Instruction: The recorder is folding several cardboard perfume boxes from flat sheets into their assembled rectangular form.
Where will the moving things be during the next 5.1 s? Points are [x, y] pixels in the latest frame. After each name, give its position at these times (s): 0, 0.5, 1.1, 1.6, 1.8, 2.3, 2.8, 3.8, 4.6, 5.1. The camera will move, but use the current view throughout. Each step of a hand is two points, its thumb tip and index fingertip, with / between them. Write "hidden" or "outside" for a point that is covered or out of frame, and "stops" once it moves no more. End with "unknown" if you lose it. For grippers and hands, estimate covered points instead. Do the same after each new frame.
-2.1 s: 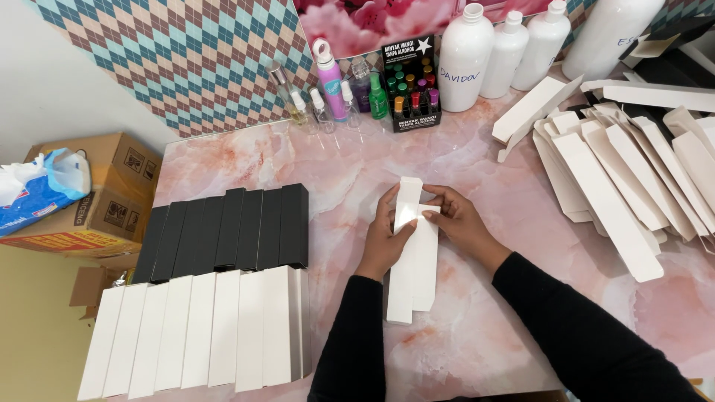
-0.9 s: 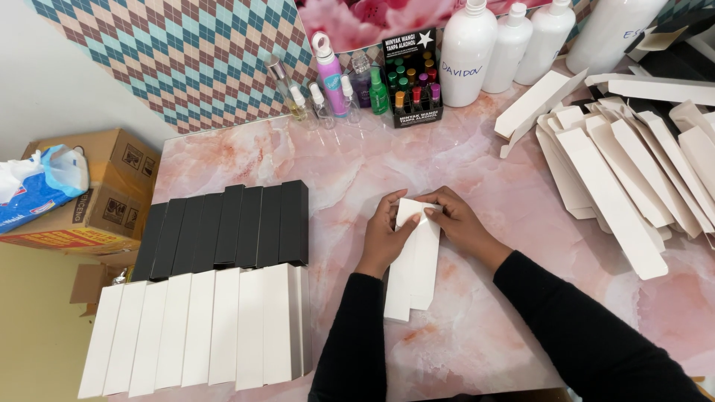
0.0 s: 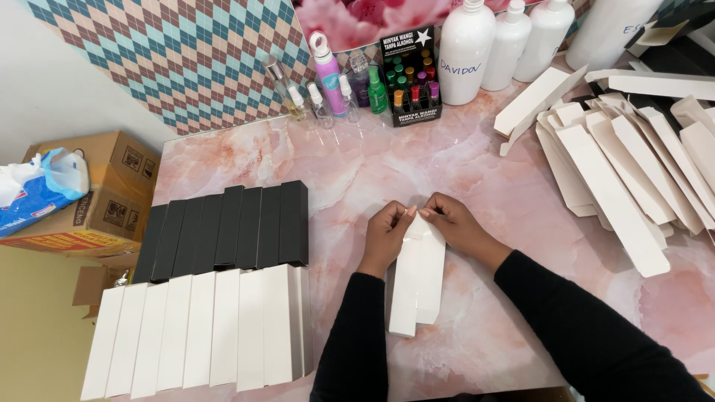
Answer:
white cardboard perfume box: [418, 272] [410, 230] [427, 187] [460, 181] [438, 183] [416, 230] [421, 250] [426, 252] [425, 259] [425, 251]
left hand: [413, 209]/[412, 222] [383, 202]/[374, 181] [423, 219]/[401, 184] [385, 200]/[405, 192] [382, 198]/[381, 182] [416, 216]/[406, 195] [414, 213]/[402, 189] [409, 214]/[410, 193] [416, 212]/[411, 213] [421, 220]/[419, 218]
right hand: [421, 211]/[424, 219] [421, 215]/[426, 217] [447, 189]/[437, 193] [449, 207]/[451, 194] [429, 217]/[436, 193] [429, 208]/[433, 181] [428, 208]/[426, 213] [424, 209]/[421, 199] [423, 214]/[425, 216] [432, 204]/[433, 213]

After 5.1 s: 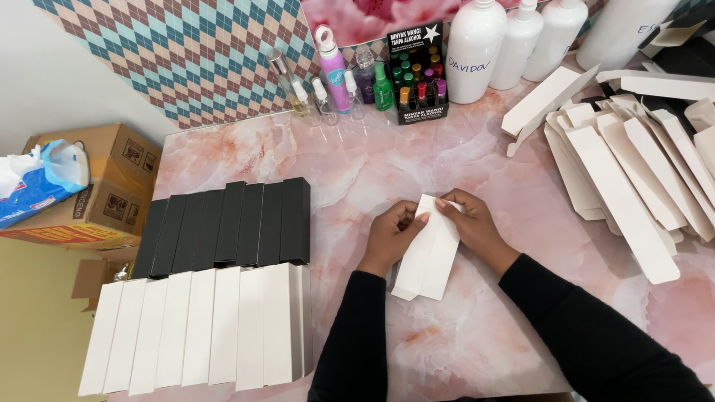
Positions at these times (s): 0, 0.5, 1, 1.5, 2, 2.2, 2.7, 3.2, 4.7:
white cardboard perfume box: [429, 249] [429, 250] [409, 219] [412, 194] [427, 213] [442, 211] [377, 193] [408, 193] [435, 248]
left hand: [426, 217]/[424, 215] [424, 217]/[418, 194] [390, 199]/[369, 178] [434, 230]/[400, 188] [443, 225]/[416, 197] [440, 229]/[417, 199] [378, 197]/[366, 194] [399, 202]/[397, 191] [424, 213]/[411, 201]
right hand: [437, 201]/[439, 210] [435, 201]/[433, 204] [427, 211]/[429, 212] [420, 224]/[425, 203] [416, 226]/[435, 172] [420, 232]/[436, 190] [458, 197]/[430, 191] [429, 226]/[428, 209] [437, 203]/[435, 210]

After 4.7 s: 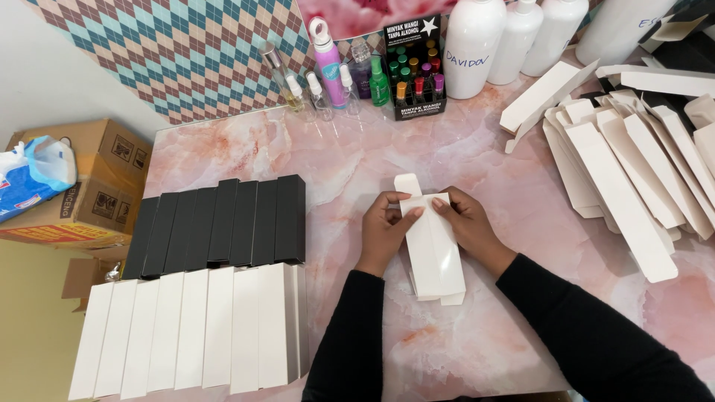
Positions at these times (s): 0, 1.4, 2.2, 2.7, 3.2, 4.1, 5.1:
white cardboard perfume box: [432, 245] [426, 212] [421, 238] [422, 237] [423, 232] [400, 203] [423, 239]
left hand: [422, 209]/[409, 197] [440, 236]/[403, 194] [422, 249]/[421, 227] [427, 245]/[410, 227] [421, 240]/[413, 227] [394, 216]/[369, 182] [427, 248]/[403, 227]
right hand: [435, 200]/[432, 207] [438, 226]/[442, 188] [426, 239]/[442, 217] [431, 233]/[429, 226] [426, 234]/[426, 225] [410, 232]/[411, 192] [430, 238]/[431, 224]

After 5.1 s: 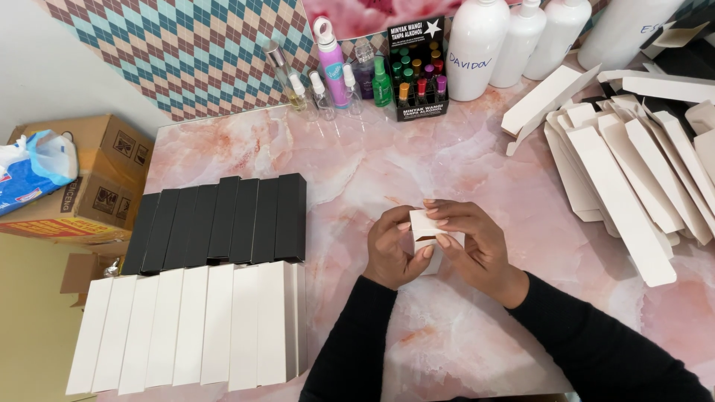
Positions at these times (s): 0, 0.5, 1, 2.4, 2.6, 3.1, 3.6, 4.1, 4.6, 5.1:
white cardboard perfume box: [428, 238] [428, 236] [426, 232] [432, 219] [436, 223] [435, 219] [440, 224] [425, 216] [435, 227] [440, 217]
left hand: [432, 247]/[407, 225] [431, 245]/[417, 237] [427, 240]/[415, 231] [430, 223]/[417, 185] [441, 249]/[423, 186] [433, 222]/[427, 186] [440, 253]/[432, 192] [405, 205]/[410, 185] [437, 240]/[438, 200] [432, 244]/[432, 203]
right hand: [434, 237]/[437, 223] [443, 238]/[435, 230] [438, 239]/[432, 223] [423, 227]/[447, 166] [438, 201]/[455, 176] [460, 187]/[465, 164] [466, 179]/[475, 167] [419, 234]/[464, 157] [471, 179]/[460, 184] [437, 208]/[475, 170]

